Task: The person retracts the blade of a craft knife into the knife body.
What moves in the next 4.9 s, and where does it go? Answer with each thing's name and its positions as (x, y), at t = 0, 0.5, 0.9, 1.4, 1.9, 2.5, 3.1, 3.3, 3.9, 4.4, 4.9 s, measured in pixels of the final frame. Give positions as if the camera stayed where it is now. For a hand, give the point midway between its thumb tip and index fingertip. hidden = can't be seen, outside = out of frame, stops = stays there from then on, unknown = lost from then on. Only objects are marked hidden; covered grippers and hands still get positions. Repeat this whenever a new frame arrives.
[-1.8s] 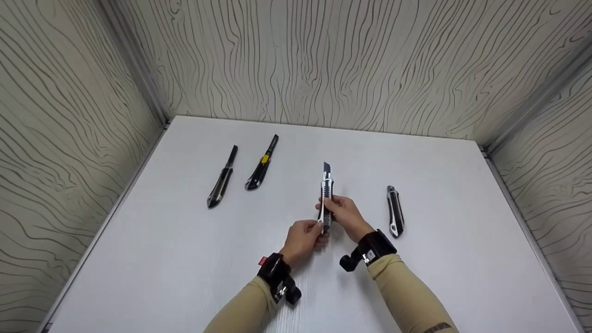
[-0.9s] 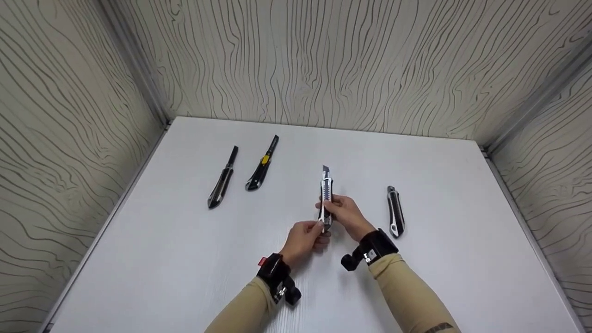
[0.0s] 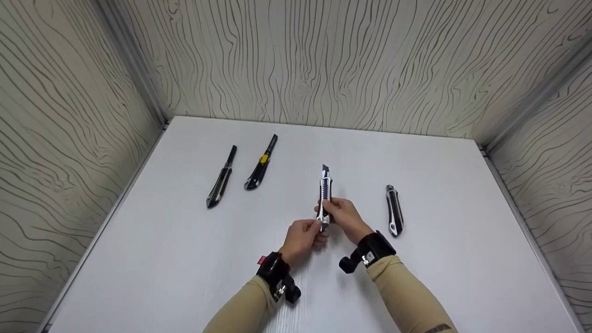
silver and black craft knife: (326, 199) (325, 199) (325, 199) (324, 199) (324, 200) (334, 204) (364, 211) (367, 211) stops
left hand: (331, 233) (331, 234) (331, 235) (330, 234) (329, 235) (335, 238) (344, 241) (345, 241) (347, 240) (344, 238) (321, 223)
right hand: (327, 211) (327, 212) (328, 213) (327, 215) (326, 217) (337, 219) (367, 223) (371, 224) (375, 222) (379, 222) (372, 209)

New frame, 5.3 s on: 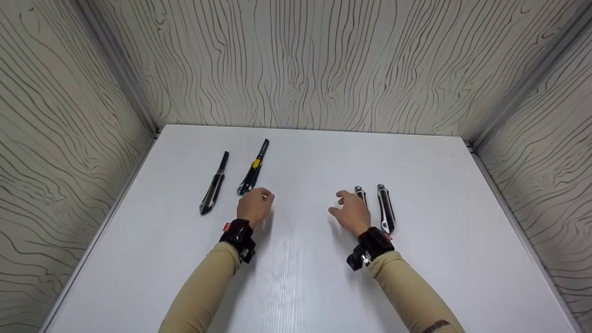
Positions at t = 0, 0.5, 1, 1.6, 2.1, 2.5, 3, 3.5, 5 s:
black craft knife with yellow slider: (253, 171) (253, 171) (254, 170) (254, 169) (254, 168) (262, 166) (294, 177) (325, 193) (331, 205)
left hand: (280, 204) (253, 195) (255, 197) (255, 198) (259, 196) (267, 193) (295, 204) (322, 219) (334, 233)
right hand: (341, 210) (321, 214) (315, 215) (315, 216) (315, 216) (316, 213) (322, 204) (333, 194) (336, 199)

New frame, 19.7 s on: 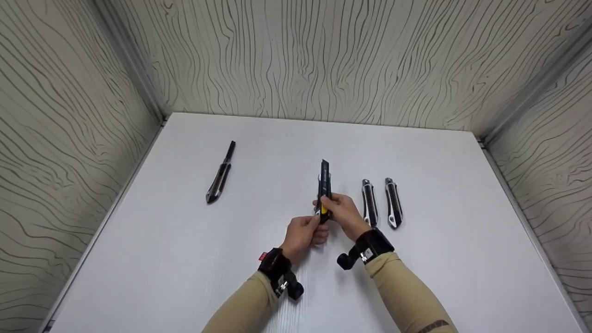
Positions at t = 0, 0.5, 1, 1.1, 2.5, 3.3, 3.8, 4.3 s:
black craft knife with yellow slider: (325, 192) (325, 193) (324, 193) (324, 193) (324, 194) (338, 199) (342, 203) (342, 205)
left hand: (330, 228) (330, 228) (330, 228) (330, 228) (331, 231) (342, 233) (345, 237) (341, 238)
right hand: (327, 206) (327, 207) (327, 207) (327, 207) (327, 212) (343, 213) (349, 215) (347, 218)

